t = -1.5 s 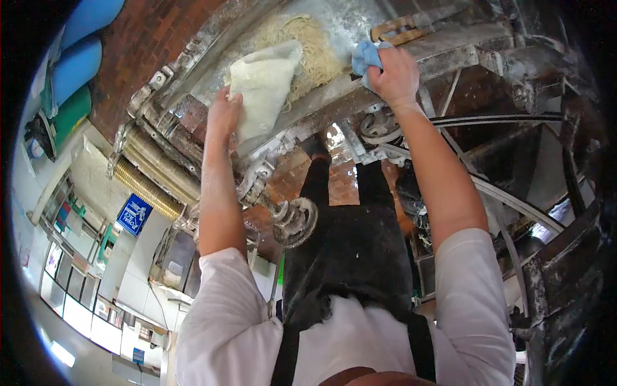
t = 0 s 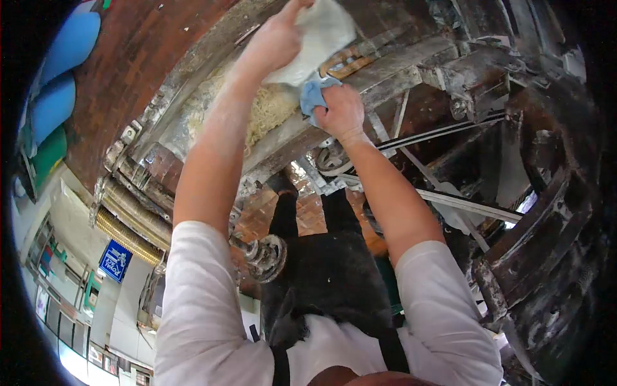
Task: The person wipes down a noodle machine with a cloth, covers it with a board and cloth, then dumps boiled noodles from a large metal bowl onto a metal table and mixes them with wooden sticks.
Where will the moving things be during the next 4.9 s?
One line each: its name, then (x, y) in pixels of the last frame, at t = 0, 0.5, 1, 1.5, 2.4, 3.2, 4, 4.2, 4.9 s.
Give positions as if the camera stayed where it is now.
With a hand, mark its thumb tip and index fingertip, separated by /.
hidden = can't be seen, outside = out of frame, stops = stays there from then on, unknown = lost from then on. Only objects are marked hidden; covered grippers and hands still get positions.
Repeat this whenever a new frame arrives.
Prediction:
blue cleaning cloth: (314, 97) (311, 105) (307, 114) (338, 232) (354, 299) (370, 290) (311, 99) (293, 48) (228, 89)
cream flour-sack cloth: (318, 39) (374, 40) stops
black-lined scrap bucket: hidden hidden hidden hidden (402, 222) (245, 249) (155, 224) (151, 186) (160, 180)
left hand: (303, 29)/(306, 8) (355, 63)/(365, 55) (263, 115)/(261, 101) (304, 282)/(300, 241) (392, 218)/(384, 201) (230, 268)/(221, 259) (166, 237)/(160, 231) (168, 214)/(162, 208) (166, 215)/(162, 210)
right hand: (322, 104)/(326, 99) (319, 107)/(326, 101) (323, 103)/(327, 93) (363, 172)/(370, 152) (359, 295)/(357, 295) (383, 298)/(379, 285) (318, 105)/(318, 75) (302, 45)/(294, 30) (220, 110)/(211, 98)

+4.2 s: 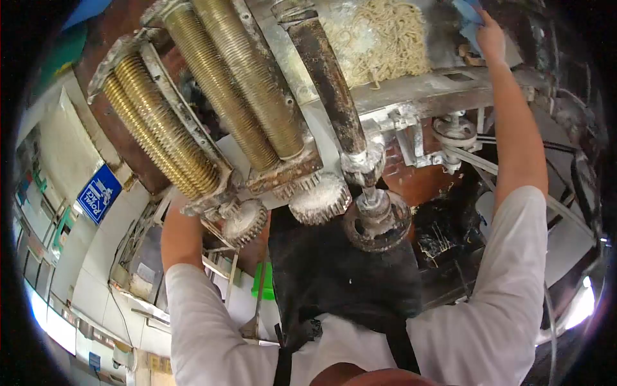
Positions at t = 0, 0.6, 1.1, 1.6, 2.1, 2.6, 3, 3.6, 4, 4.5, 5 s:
blue cleaning cloth: (469, 19) (375, 12) (381, 28) (424, 48) (421, 36) (417, 25) (340, 49) (403, 43) (438, 44) (416, 22) (296, 66)
black-lined scrap bucket: (193, 92) (210, 87) (223, 91) (202, 98) (176, 96) (187, 92) hidden hidden hidden (188, 88) (206, 89)
left hand: (204, 135)/(194, 127) (202, 136)/(194, 129) (202, 137)/(195, 131) (205, 125)/(200, 121) (209, 114)/(203, 110) (209, 107)/(205, 103) (208, 104)/(204, 102) (208, 101)/(205, 99) (208, 101)/(205, 100) (208, 101)/(207, 100) (211, 99)/(211, 98)
right hand: (481, 24)/(478, 9) (349, 28)/(343, 12) (399, 9)/outside (410, 57)/(415, 47) (290, 80)/(290, 76) (381, 32)/(383, 29) (345, 43)/(348, 46) (279, 73)/(284, 68) (437, 29)/(437, 24) (418, 30)/(419, 27) (298, 61)/(291, 54)

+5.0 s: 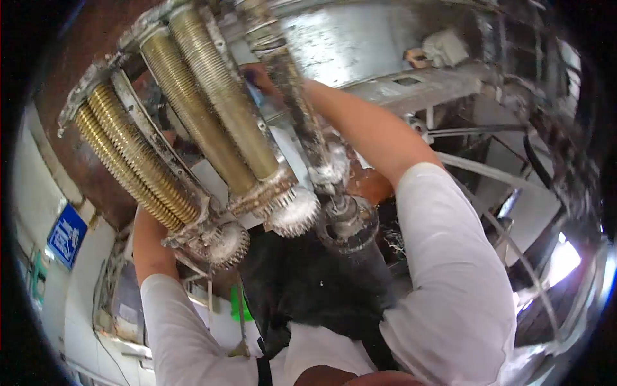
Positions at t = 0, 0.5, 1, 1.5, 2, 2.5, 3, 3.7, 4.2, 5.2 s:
blue cleaning cloth: (255, 87) (405, 259) (344, 299) (362, 296) (318, 355) (87, 364) hidden hidden hidden hidden
black-lined scrap bucket: (166, 116) (205, 194) (317, 202) (365, 206) stops
left hand: (172, 126)/(170, 125) (180, 194)/(178, 192) (307, 221)/(296, 198) (362, 253)/(364, 240) (306, 347)/(302, 330) unknown
right hand: (257, 82)/(249, 75) (412, 270)/(411, 260) (353, 303)/(351, 299) (369, 299)/(364, 294) (346, 374)/(331, 359) (92, 365)/(91, 342) unknown

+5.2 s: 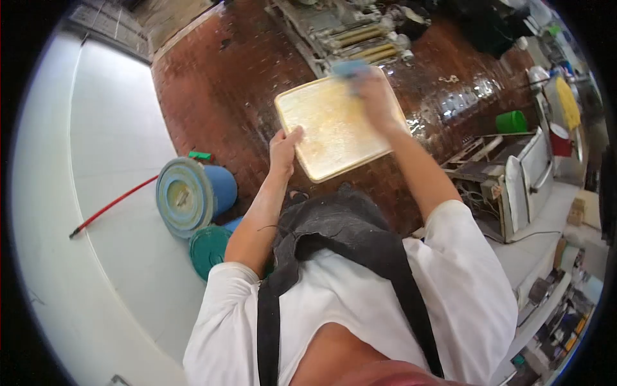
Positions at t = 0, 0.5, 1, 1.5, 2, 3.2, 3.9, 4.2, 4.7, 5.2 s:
blue cleaning cloth: (351, 72) (441, 124) (403, 239) (370, 111) outside (318, 9) (358, 8) outside stops
yellow-stained white rectangular board: (339, 124) (379, 116) (278, 76) (273, 18) outside (322, 1) stops
left hand: (300, 128)/(301, 128) (350, 106)/(346, 106) (238, 77)/(242, 77) (239, 15)/(241, 18) outside (310, 2)/(306, 1) outside outside outside outside
right hand: (357, 92)/(352, 78) (427, 134)/(429, 128) (408, 236)/(410, 236) (383, 113)/(388, 116) (354, 6)/(360, 10) (320, 14)/(325, 17) (347, 22)/(355, 16) outside outside outside

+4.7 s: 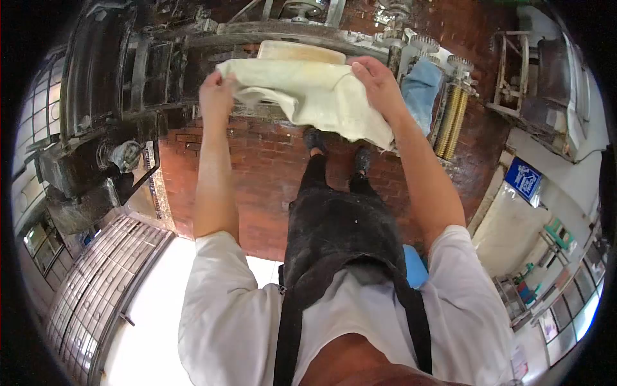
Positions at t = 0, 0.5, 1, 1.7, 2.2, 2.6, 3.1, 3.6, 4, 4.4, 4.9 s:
blue cleaning cloth: (420, 95) (420, 95) (420, 95) (420, 95) (420, 95) (420, 95) (420, 95) (420, 95) (420, 95) (421, 74) (406, 163)
cream flour-sack cloth: (308, 96) (333, 111) (231, 189) (230, 177) (261, 107) (319, 137) (289, 38) (291, 104) (301, 72) stops
left hand: (232, 75)/(230, 73) (307, 95)/(308, 84) (198, 209)/(194, 206) (195, 251)/(195, 233) (211, 174)/(203, 164) (255, 135)/(249, 126) (153, 50)/(153, 60) (220, 101)/(211, 103) (242, 44)/(229, 43) (296, 98)/(285, 86) (362, 116)/(380, 126)
right hand: (354, 67)/(351, 63) (336, 95)/(337, 84) (288, 194)/(272, 178) (261, 188)/(235, 168) (367, 117)/(355, 98) (395, 130)/(388, 119) (434, 71)/(439, 45) (360, 123)/(357, 119) (372, 74)/(378, 59) (416, 96)/(429, 81) (390, 158)/(386, 139)

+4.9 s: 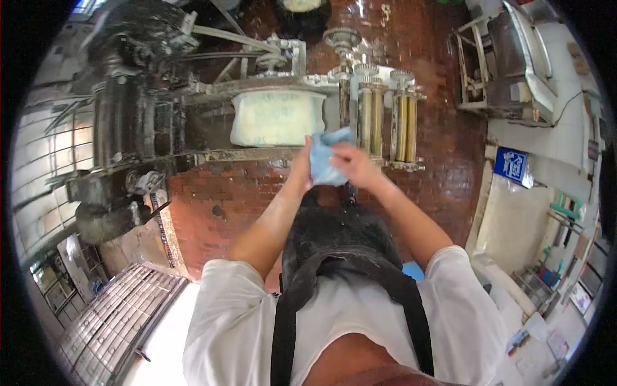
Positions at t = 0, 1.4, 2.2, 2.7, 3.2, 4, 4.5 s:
blue cleaning cloth: (329, 157) (451, 217) (512, 148) (476, 63) (367, 33) (369, 48) (369, 48)
left hand: (310, 138)/(328, 144) (443, 239)/(439, 227) (493, 150)/(486, 146) (469, 87)/(458, 84) (391, 49)/(384, 53) (460, 84)/(446, 80) (489, 155)/(479, 149)
right hand: (332, 162)/(328, 150) (502, 246)/(500, 239) (561, 157)/(560, 148) (506, 27)/(501, 22) (357, 6)/outside (486, 47)/(476, 40) (536, 119)/(528, 111)

